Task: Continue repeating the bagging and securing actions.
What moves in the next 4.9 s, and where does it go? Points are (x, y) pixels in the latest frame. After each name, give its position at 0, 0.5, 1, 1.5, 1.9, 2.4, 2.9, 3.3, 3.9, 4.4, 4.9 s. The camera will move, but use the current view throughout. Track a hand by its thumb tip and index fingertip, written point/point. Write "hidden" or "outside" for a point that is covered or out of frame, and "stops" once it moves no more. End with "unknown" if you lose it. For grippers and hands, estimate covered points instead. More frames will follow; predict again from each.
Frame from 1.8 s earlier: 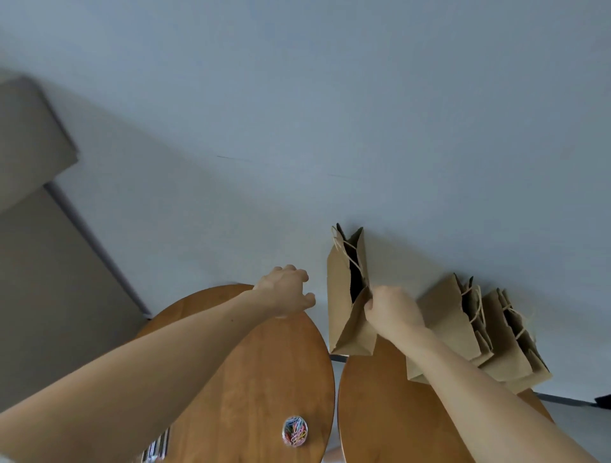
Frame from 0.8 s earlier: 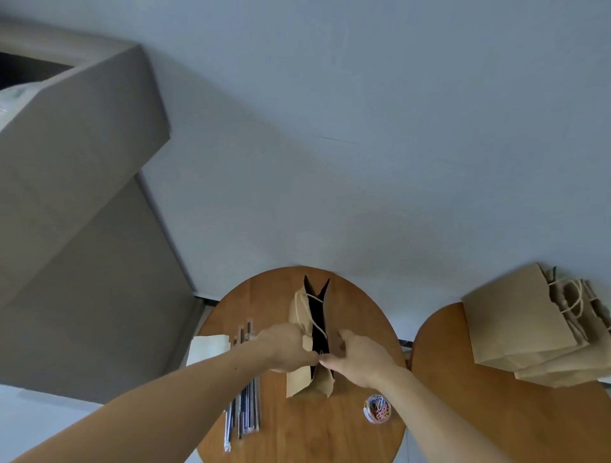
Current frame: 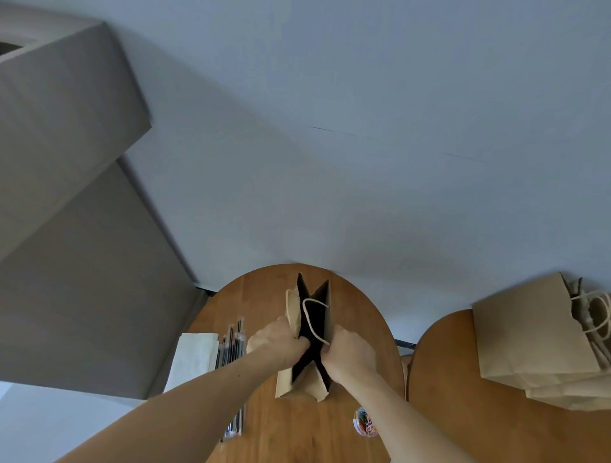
brown paper bag: (306, 339) (313, 350) (297, 361) (297, 361) (297, 361) (297, 361) (297, 361) (297, 361) (297, 361) (297, 361) (293, 365)
clear lidded plastic cup: hidden hidden hidden outside outside outside outside outside (277, 214) (326, 266) (307, 280)
left hand: (308, 336)/(292, 335) (287, 343)/(274, 363) (274, 322)/(266, 292) (188, 220)/(174, 192) outside outside outside outside (218, 188)/(213, 153) (269, 333)/(277, 290) (298, 344)/(286, 357)
right hand: (325, 338)/(328, 339) (337, 348)/(342, 344) (331, 344)/(336, 306) (249, 232)/(255, 198) outside outside outside outside (258, 225)/(264, 146) (318, 278)/(327, 219) (295, 293)/(314, 239)

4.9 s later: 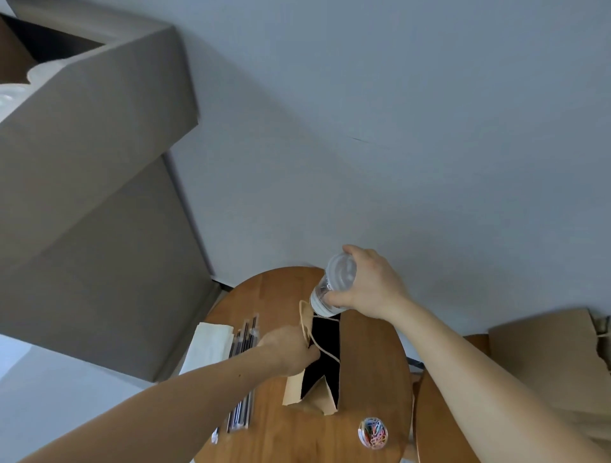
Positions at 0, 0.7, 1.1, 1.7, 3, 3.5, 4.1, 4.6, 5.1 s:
brown paper bag: (315, 366) (331, 377) (326, 352) (332, 346) (329, 358) stops
clear lidded plastic cup: (333, 284) (324, 346) (314, 354) (309, 361) (329, 355) stops
white paper napkin: (207, 348) (207, 348) (207, 348) (207, 348) (207, 348) (207, 348) (205, 356) (204, 350) (216, 340)
left hand: (317, 346)/(303, 358) (299, 347)/(295, 350) (294, 339)/(291, 339) (296, 338)/(292, 343) (294, 338)/(292, 315) (207, 304)/(212, 307) (193, 334)/(200, 331) (204, 326)/(200, 318) (220, 335)/(218, 333)
right hand: (322, 296)/(343, 245) (320, 368)/(317, 309) (315, 372)/(317, 330) (307, 368)/(312, 335) (362, 291)/(361, 280) (227, 344)/(229, 356) (217, 359)/(222, 368) (213, 352)/(218, 351) (247, 369)/(253, 371)

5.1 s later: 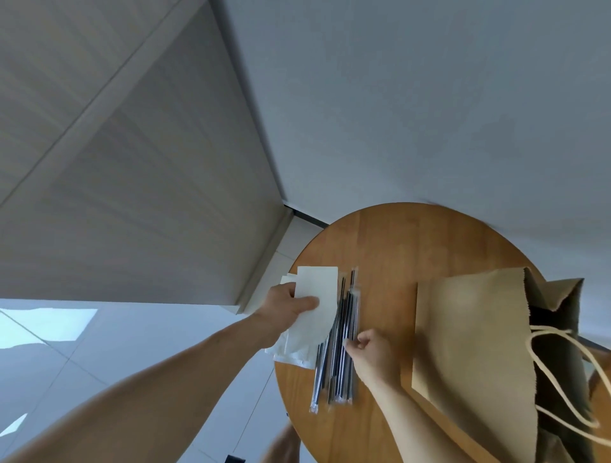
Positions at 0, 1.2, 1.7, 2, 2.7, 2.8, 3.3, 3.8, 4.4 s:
white paper napkin: (313, 307) (316, 292) (376, 249) (432, 230) (536, 266) (556, 272) outside (497, 255) (465, 335)
wrapped black straw: (349, 339) (355, 331) (412, 278) (460, 277) (550, 303) (571, 308) outside (515, 286) (483, 348)
left hand: (317, 301)/(314, 295) (317, 281)/(320, 276) (387, 245)/(389, 229) (442, 223)/(441, 215) outside/(592, 235) outside (530, 425)/(466, 337) (471, 356)/(458, 383) (444, 345)/(447, 370)
right hand: (348, 337)/(355, 341) (341, 323)/(355, 324) (391, 282)/(410, 280) (445, 276)/(464, 277) (556, 292)/(554, 261) (575, 293)/(565, 264) outside (520, 283)/(516, 280) (493, 360)/(496, 362)

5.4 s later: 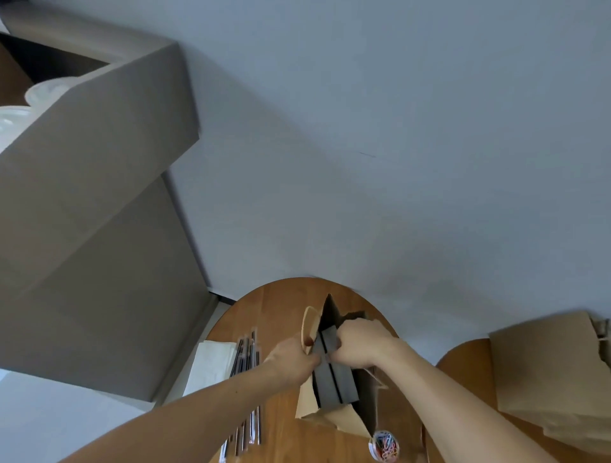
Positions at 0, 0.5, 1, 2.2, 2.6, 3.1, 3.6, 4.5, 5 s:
brown paper bag: (337, 374) (337, 370) (342, 368) (353, 362) (359, 365) (357, 366) (357, 364) (343, 369) (343, 368)
white paper napkin: (332, 370) (345, 376) hidden hidden hidden hidden hidden hidden hidden
left hand: (318, 356)/(314, 350) (341, 379)/(335, 350) (343, 377)/(337, 378) (344, 338)/(332, 352) (344, 348)/(337, 357) (346, 343)/(336, 352) (346, 342)/(338, 350) (342, 341)/(338, 350) (342, 339)/(339, 343)
right hand: (331, 355)/(349, 357) (373, 323)/(370, 332) (360, 359)/(351, 363) (410, 364)/(404, 364) (389, 437)/(385, 439) (377, 441)/(381, 447) (383, 440)/(385, 444) (354, 356)/(355, 353) (351, 337)/(348, 333)

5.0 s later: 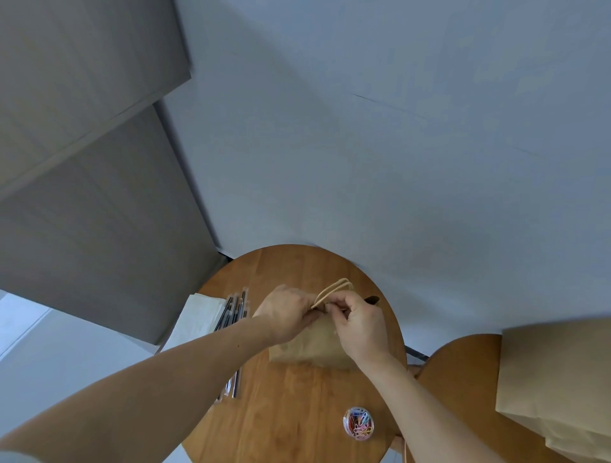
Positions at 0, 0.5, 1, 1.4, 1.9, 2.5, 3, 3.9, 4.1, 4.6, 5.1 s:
brown paper bag: (317, 336) (318, 334) (319, 335) (317, 338) (322, 334) (299, 317) outside hidden outside outside outside
small paper clip: (325, 305) (328, 304) (325, 310) (324, 311) (326, 315) (303, 277) outside hidden hidden outside outside
left hand: (320, 306)/(317, 311) (322, 301)/(319, 308) (320, 303)/(313, 314) (321, 306)/(319, 308) (275, 319)/(271, 315) (239, 287)/(242, 291) outside unknown
right hand: (328, 305)/(325, 301) (330, 301)/(329, 298) (328, 307)/(332, 308) (329, 311)/(329, 306) (359, 334)/(369, 295) (352, 293)/(355, 306) (155, 161)/(158, 186) unknown

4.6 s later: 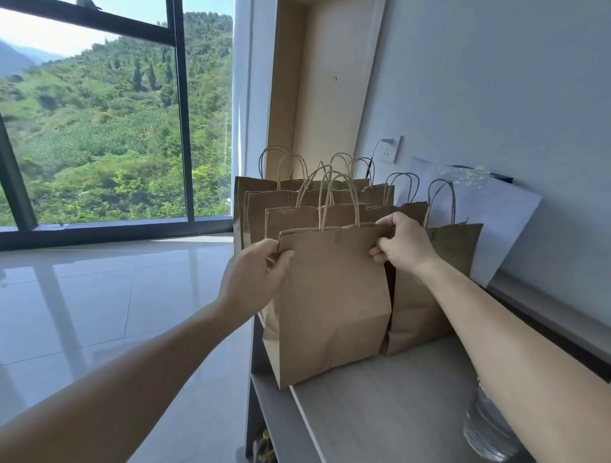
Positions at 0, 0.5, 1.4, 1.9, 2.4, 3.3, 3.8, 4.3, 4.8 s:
left hand: (288, 253)/(276, 268) (301, 257)/(284, 274) (412, 346)/(413, 297) outside unknown
right hand: (387, 242)/(377, 228) (398, 232)/(387, 224) (445, 353)/(456, 310) outside unknown

